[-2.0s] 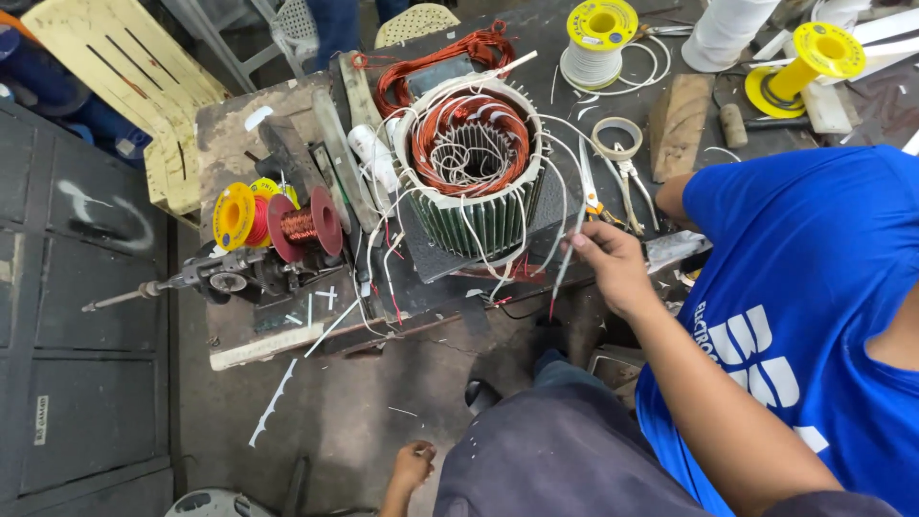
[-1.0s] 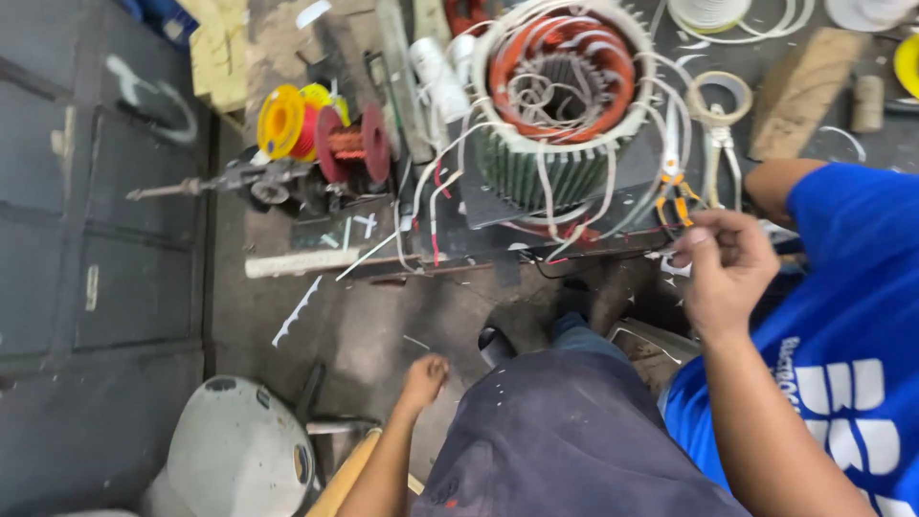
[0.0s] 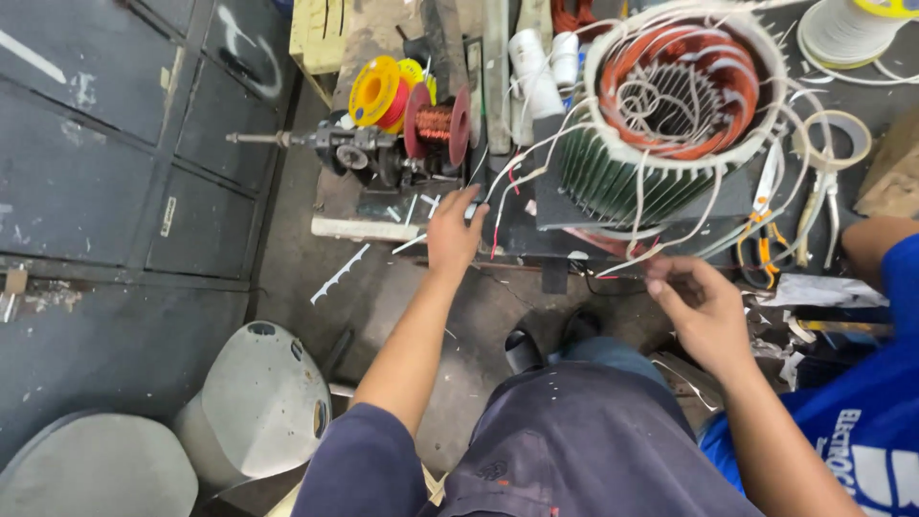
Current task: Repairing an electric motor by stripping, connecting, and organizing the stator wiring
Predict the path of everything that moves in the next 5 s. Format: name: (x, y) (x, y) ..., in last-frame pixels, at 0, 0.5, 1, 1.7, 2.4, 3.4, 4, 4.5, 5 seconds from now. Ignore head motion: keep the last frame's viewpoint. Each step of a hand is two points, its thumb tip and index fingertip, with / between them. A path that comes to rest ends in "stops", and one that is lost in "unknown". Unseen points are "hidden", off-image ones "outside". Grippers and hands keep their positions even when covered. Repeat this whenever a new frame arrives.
left hand: (484, 204)/(479, 187) (471, 203)/(477, 201) (486, 185)/(488, 162) (576, 111)/(590, 71) (611, 119)/(620, 63) (617, 116)/(640, 64) (709, 141)/(746, 89) (669, 123)/(747, 92) (669, 111)/(747, 80)
right hand: (647, 285)/(651, 266) (728, 273)/(725, 260) (804, 233)/(807, 230) (797, 202)/(806, 203) (700, 173)/(737, 150) (662, 168)/(691, 141) (664, 163)/(697, 144) (664, 163)/(693, 140) (662, 170)/(692, 150)

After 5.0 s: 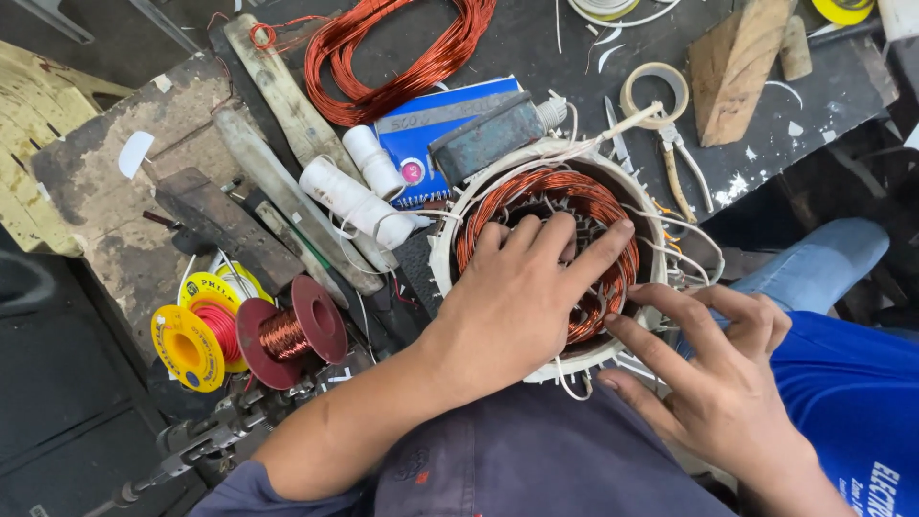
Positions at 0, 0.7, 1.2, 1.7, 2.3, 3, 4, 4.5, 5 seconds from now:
white sleeved lead wire with red tip: hidden hidden hidden hidden hidden hidden (577, 124) (576, 99) (616, 129)
left hand: (563, 284)/(624, 226) (573, 288)/(625, 235) (566, 289)/(623, 235) (570, 291)/(627, 235) (574, 291)/(615, 236) (550, 284)/(516, 252) (533, 281)/(504, 269) (520, 263)/(508, 268) (510, 203)/(554, 149)
right hand: (603, 370)/(618, 329) (601, 367)/(620, 332) (603, 370)/(620, 327) (604, 368)/(619, 330) (622, 260)/(611, 188) (615, 255)/(615, 205) (596, 126)/(556, 106) (590, 85)/(569, 87) (649, 127)/(621, 123)

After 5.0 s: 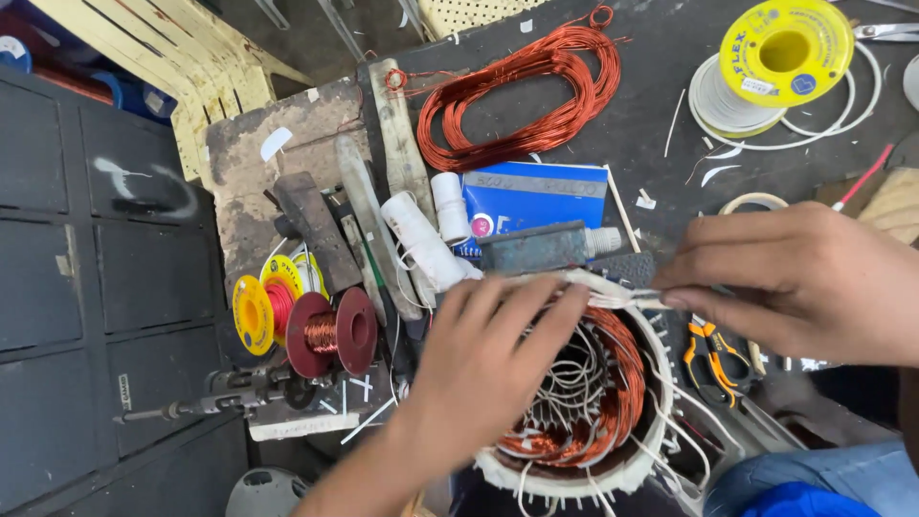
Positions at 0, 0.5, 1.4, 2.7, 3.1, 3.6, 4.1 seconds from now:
white sleeved lead wire with red tip: (646, 294) (619, 273) (615, 304) (535, 216) (454, 169) (601, 110) (588, 165)
left hand: (527, 320)/(580, 290) (557, 294)/(562, 285) (555, 289)/(595, 315) (462, 195)/(472, 192) (421, 217)/(432, 209) (457, 516)/(443, 447) outside/(466, 429)
right hand: (679, 306)/(655, 289) (646, 269)/(627, 261) (626, 320)/(622, 310) (635, 394)/(631, 362) (495, 219)/(514, 231) (701, 100)/(712, 127) (634, 251)/(634, 232)

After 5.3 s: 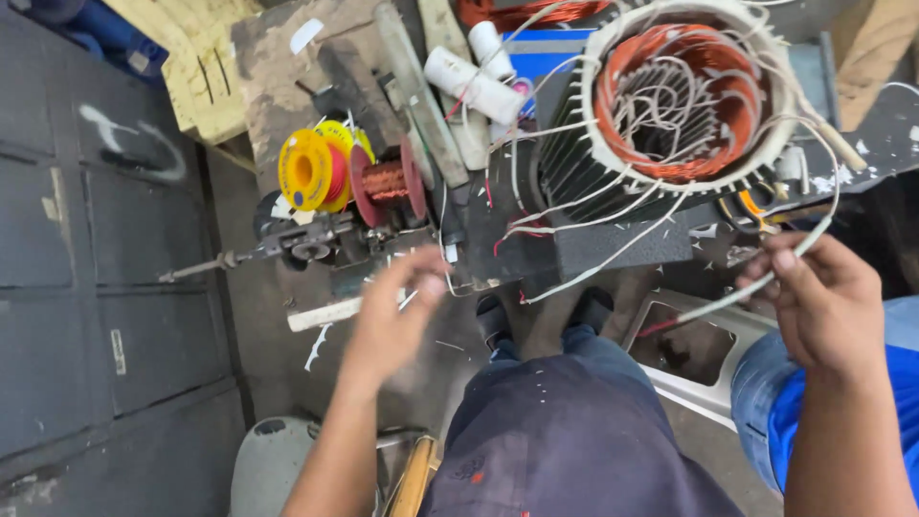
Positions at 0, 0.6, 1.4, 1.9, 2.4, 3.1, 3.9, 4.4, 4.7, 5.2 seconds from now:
orange-handled scissors: (748, 208) (748, 208) (729, 187) (766, 171) (641, 190) (389, 229) (448, 228) (453, 220) stops
white sleeved lead wire with red tip: (797, 251) (797, 235) (780, 234) stops
red spool of copper wire: (386, 181) (386, 181) (386, 181) (359, 174) (357, 180) (371, 181) stops
thin piece of copper wire: hidden hidden hidden hidden (65, 351) (69, 316) hidden hidden (708, 456) hidden
left hand: (436, 280)/(442, 258) (435, 275)/(432, 270) (364, 231)/(376, 231) (188, 159)/(217, 164) outside/(30, 392) outside/(26, 332) unknown
right hand: (775, 258)/(771, 244) (743, 275)/(739, 239) (735, 196)/(759, 190) (757, 198)/(773, 214) unknown

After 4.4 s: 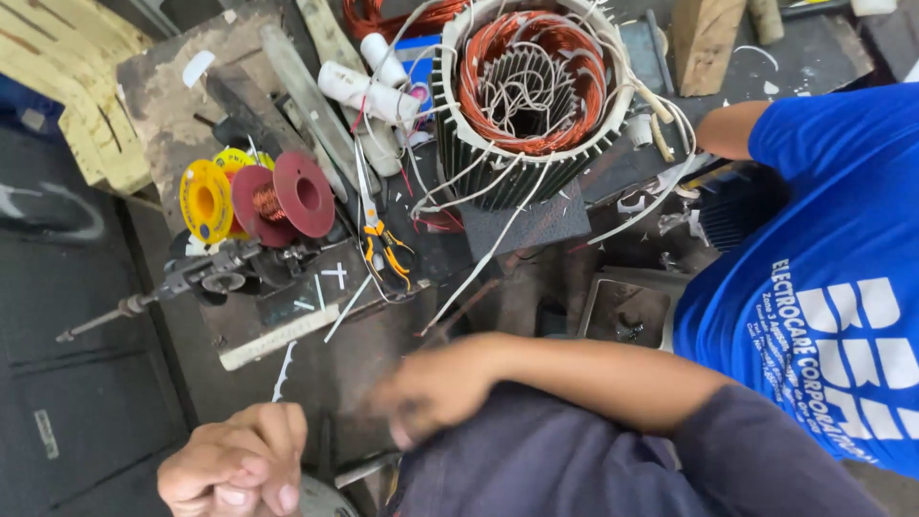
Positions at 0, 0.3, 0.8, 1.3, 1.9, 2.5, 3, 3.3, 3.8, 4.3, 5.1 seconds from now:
white sleeved lead wire with red tip: (663, 195) (663, 195) (663, 195) (665, 212) (667, 226) (667, 223) (661, 219) (660, 219) (656, 230) (643, 222) (642, 220)
thin piece of copper wire: hidden (589, 399) hidden hidden (578, 273) hidden hidden hidden (600, 321) (595, 318) (615, 311)
left hand: (251, 489)/(263, 470) (530, 419)/(544, 414) (572, 286)/(567, 253) (590, 296)/(593, 282) (594, 317)/(610, 298) (597, 303)/(599, 282) (582, 302)/(590, 302) (582, 303)/(588, 310) (575, 298)/(585, 305) (564, 305)/(573, 303) (577, 302)/(583, 304)
right hand: (401, 445)/(367, 427) (883, 324)/(850, 290) outside/(918, 264) (638, 272)/(626, 245) (611, 286)/(602, 288) (616, 294)/(601, 282) (603, 295)/(594, 286) (600, 289)/(590, 289) (597, 306)/(584, 304) (561, 291)/(555, 282) (562, 276)/(560, 269)

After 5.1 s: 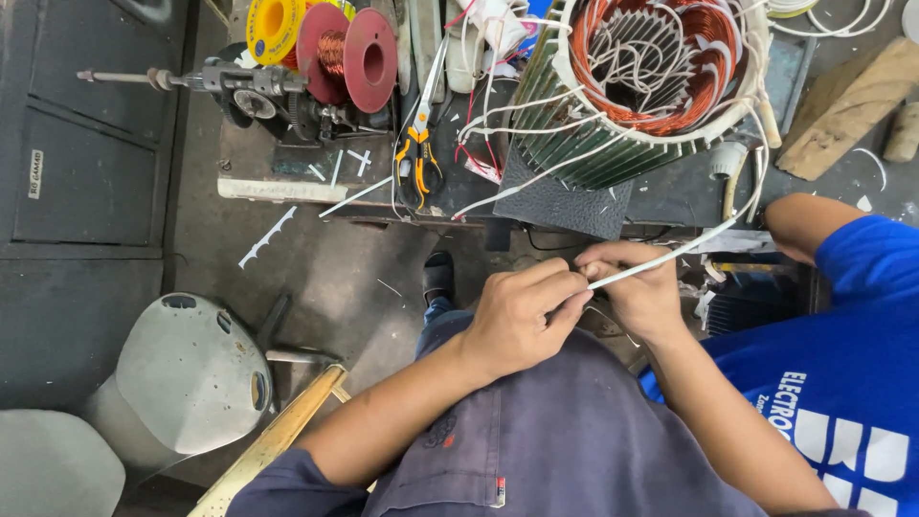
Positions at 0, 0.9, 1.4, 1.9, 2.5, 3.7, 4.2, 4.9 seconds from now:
white sleeved lead wire with red tip: (689, 246) (705, 225) (669, 248) (666, 245) (660, 250) (663, 250) (666, 256) (668, 263)
thin piece of copper wire: (610, 319) (591, 307) (585, 297) (576, 314) (574, 301) stops
left hand: (582, 288)/(587, 293) (565, 278)/(564, 283) (565, 285)/(564, 285) (561, 277)/(560, 278) (560, 283)/(558, 282) (548, 282)/(559, 277) (572, 291)/(578, 280) (565, 284)/(567, 296)
right hand: (576, 265)/(579, 257) (592, 278)/(608, 301) (607, 315)/(596, 307) (596, 411)/(582, 340) (582, 317)/(580, 293) (580, 298)/(580, 286) (593, 303)/(591, 296) (579, 293)/(577, 284)

